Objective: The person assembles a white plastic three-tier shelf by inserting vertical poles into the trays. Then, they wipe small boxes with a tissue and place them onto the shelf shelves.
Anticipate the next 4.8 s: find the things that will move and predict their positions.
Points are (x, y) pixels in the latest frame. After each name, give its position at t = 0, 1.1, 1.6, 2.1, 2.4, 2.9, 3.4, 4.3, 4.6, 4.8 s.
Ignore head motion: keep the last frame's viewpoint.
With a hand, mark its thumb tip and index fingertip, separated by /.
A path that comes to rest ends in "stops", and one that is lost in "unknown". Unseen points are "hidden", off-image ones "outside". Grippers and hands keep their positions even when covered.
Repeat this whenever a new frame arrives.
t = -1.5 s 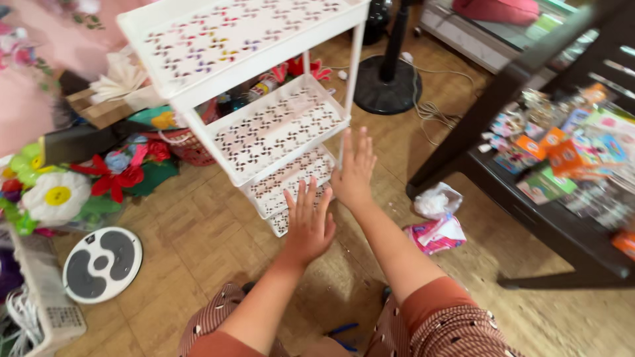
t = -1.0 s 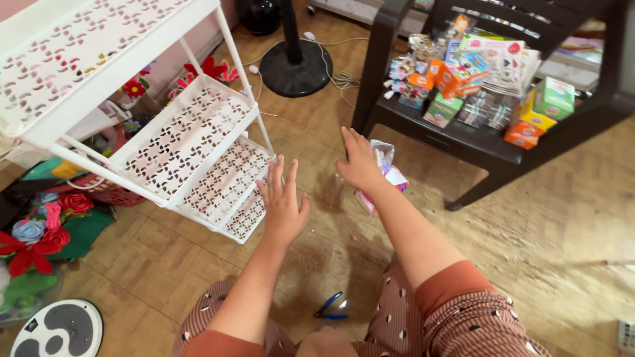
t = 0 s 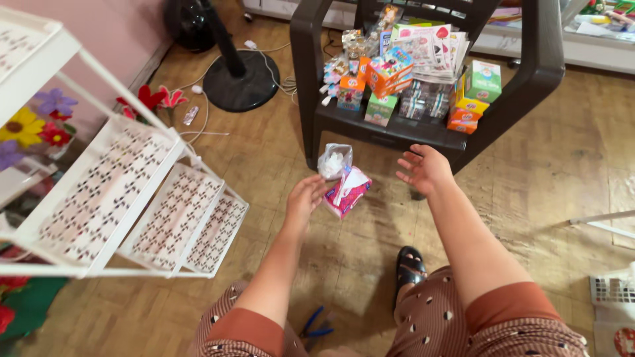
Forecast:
dark brown plastic armchair: (422, 79) (402, 77) (398, 78) (395, 84) (387, 84) (387, 84) (384, 108) stops
clear plastic bag of white parts: (334, 161) (334, 161) (334, 161) hidden hidden hidden hidden hidden (319, 164) (314, 182)
left hand: (312, 185)/(318, 178) (318, 145)/(327, 148) (318, 148)/(326, 152) (316, 151)/(322, 153) (310, 152)/(317, 155) (304, 154)/(313, 159) (306, 163)/(310, 166) (280, 186)/(282, 181) stops
right hand: (417, 147)/(412, 148) (486, 120)/(525, 111) (484, 120)/(520, 110) (481, 123)/(519, 112) (474, 128)/(512, 117) (474, 132)/(508, 122) (442, 143)/(460, 127) (351, 174)/(350, 159) (321, 209)/(322, 195) (310, 227)/(308, 219)

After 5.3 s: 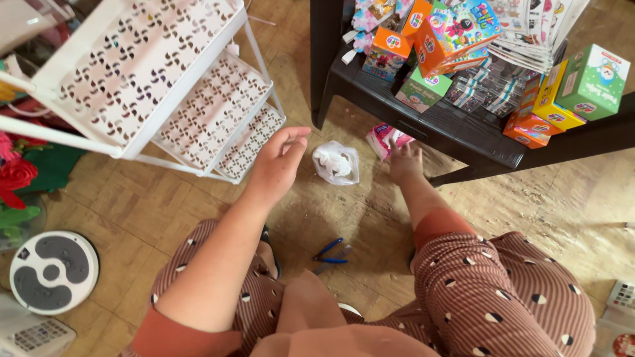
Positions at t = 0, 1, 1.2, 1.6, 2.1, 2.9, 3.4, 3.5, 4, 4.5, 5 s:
pink tissue pack: (387, 140) (381, 130) (383, 134) (386, 138) (384, 146) (379, 139) (379, 139) (379, 139) (370, 163) (380, 177) (403, 209)
blue-handled pliers: (329, 254) (329, 254) (329, 254) (329, 254) (329, 254) (330, 205) stops
white tissue: hidden (398, 140) (398, 140) (398, 140) (398, 140) (398, 140) (398, 140) (392, 143) (402, 170) (420, 286) (490, 243)
small orange and blue box: (456, 30) (456, 30) (456, 30) (456, 30) (456, 30) (456, 30) (456, 30) (456, 30) (456, 30) (456, 30) (441, 63)
left hand: (303, 141)/(308, 132) (316, 145)/(321, 135) (312, 157)/(319, 147) (310, 155)/(315, 148) (330, 141)/(333, 132) (315, 163)/(319, 153) (338, 149)/(344, 139) (347, 144)/(352, 136) (370, 173)/(366, 139) (364, 166)/(362, 138) (429, 98)/(404, 44)
right hand: (393, 162)/(390, 135) (371, 159)/(374, 147) (393, 173)/(394, 161) (384, 169)/(379, 154) (363, 167)/(372, 154) (337, 237)/(323, 225) (364, 168)/(382, 147) (372, 163)/(382, 144) (365, 169)/(364, 157) (411, 181)/(413, 173) (458, 159)/(471, 144)

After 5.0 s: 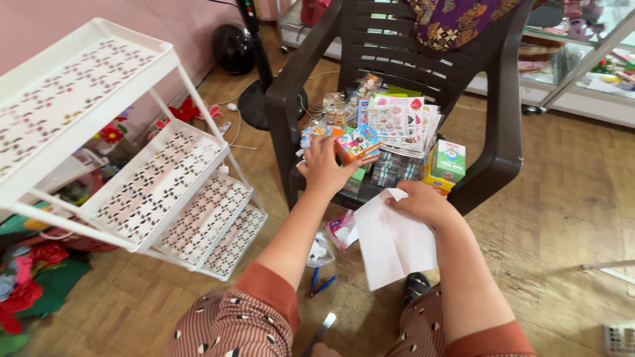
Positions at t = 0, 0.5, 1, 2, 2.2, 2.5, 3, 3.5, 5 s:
white tissue: (394, 238) (384, 196) (295, 207) (314, 189) (281, 195) (283, 196) (270, 202) (287, 183) (315, 207)
small orange and blue box: (357, 144) (301, 200) (293, 203) (294, 217) (295, 224) (297, 234) (291, 219) (283, 202) (298, 205)
left hand: (359, 166)/(335, 137) (320, 211)/(293, 182) (312, 226)/(299, 193) (283, 201)/(303, 188) (280, 203)/(300, 196) (290, 205)/(308, 198) (251, 203)/(270, 189) (275, 203)/(285, 190) (293, 202)/(308, 198)
right hand: (388, 203)/(397, 193) (396, 168)/(394, 162) (314, 235)/(295, 213) (334, 195)/(330, 177) (299, 248)/(282, 218) (300, 232)/(288, 204) (303, 238)/(283, 216) (309, 213)/(308, 186) (327, 198)/(318, 193)

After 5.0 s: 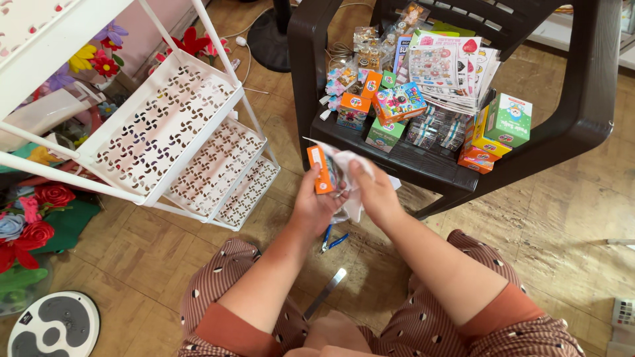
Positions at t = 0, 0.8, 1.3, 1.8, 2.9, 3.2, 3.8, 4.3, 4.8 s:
white tissue: (349, 178) (353, 204) (336, 157) (367, 148) (252, 214) (241, 214) (248, 210) (383, 186) (385, 154)
small orange and blue box: (321, 170) (343, 169) (339, 166) (334, 163) (218, 194) (215, 196) (208, 201) (203, 204) (203, 204)
left hand: (315, 166)/(331, 161) (348, 183)/(329, 152) (342, 180)/(329, 157) (330, 166)/(326, 150) (196, 204)/(188, 189) (167, 204)/(165, 189) (187, 192)/(185, 177) (293, 173)/(297, 162) (338, 163)/(343, 155)
right hand: (355, 164)/(344, 157) (371, 167)/(357, 166) (346, 204)/(334, 165) (370, 171)/(366, 146) (239, 195)/(232, 178) (218, 195)/(214, 190) (233, 194)/(227, 177) (376, 152)/(385, 136) (380, 127)/(430, 89)

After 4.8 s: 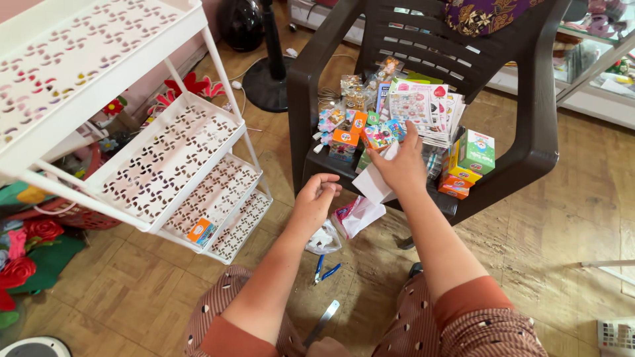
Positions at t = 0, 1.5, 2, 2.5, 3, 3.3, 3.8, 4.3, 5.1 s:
white tissue: (375, 178) (363, 159) (365, 173) (368, 192) (373, 194) (388, 207) (361, 204) (377, 204) (356, 193)
small orange and blue box: (384, 135) (349, 202) (351, 204) (353, 207) (351, 199) (349, 192) (343, 198) (346, 195) (337, 209)
left hand: (333, 186)/(337, 179) (339, 181)/(359, 181) (318, 177)/(347, 178) (351, 188)/(357, 183) (350, 186)/(350, 177) (337, 180)/(348, 175) (339, 188)/(350, 180) (336, 189)/(349, 179) (338, 195)/(345, 182)
right hand: (370, 154)/(411, 123) (355, 196)/(346, 169) (343, 220)/(335, 192) (368, 182)/(353, 175) (400, 168)/(377, 172) (417, 157)/(403, 164) (366, 191)/(354, 172) (379, 174)/(375, 167) (373, 187)/(367, 174)

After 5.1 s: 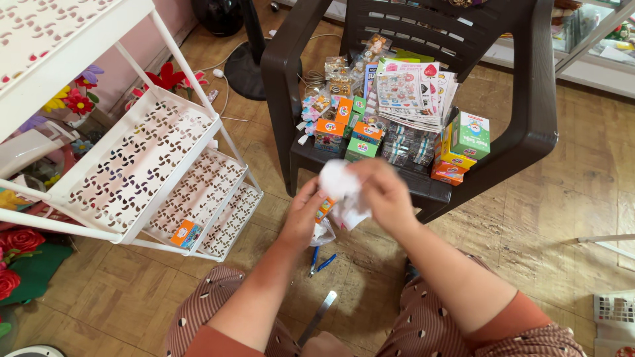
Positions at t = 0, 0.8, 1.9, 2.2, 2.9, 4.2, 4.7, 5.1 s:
white tissue: (342, 190) (345, 194) (341, 218) (345, 197) (349, 214) (351, 210) (340, 209) (281, 223)
small orange and blue box: (324, 206) (324, 212) (324, 180) (327, 173) (320, 179) (317, 182) (294, 196) (233, 197)
left hand: (324, 192)/(331, 176) (322, 195)/(332, 180) (299, 180)/(319, 173) (307, 175)/(317, 166) (321, 183)/(313, 163) (329, 194)/(305, 166) (296, 249)/(284, 227) (279, 284)/(267, 267)
right hand: (360, 182)/(352, 168) (355, 178)/(347, 166) (338, 197)/(337, 178) (342, 188)/(345, 167) (340, 189)/(327, 188) (341, 179)/(337, 170) (305, 204)/(302, 184) (243, 199)/(236, 183)

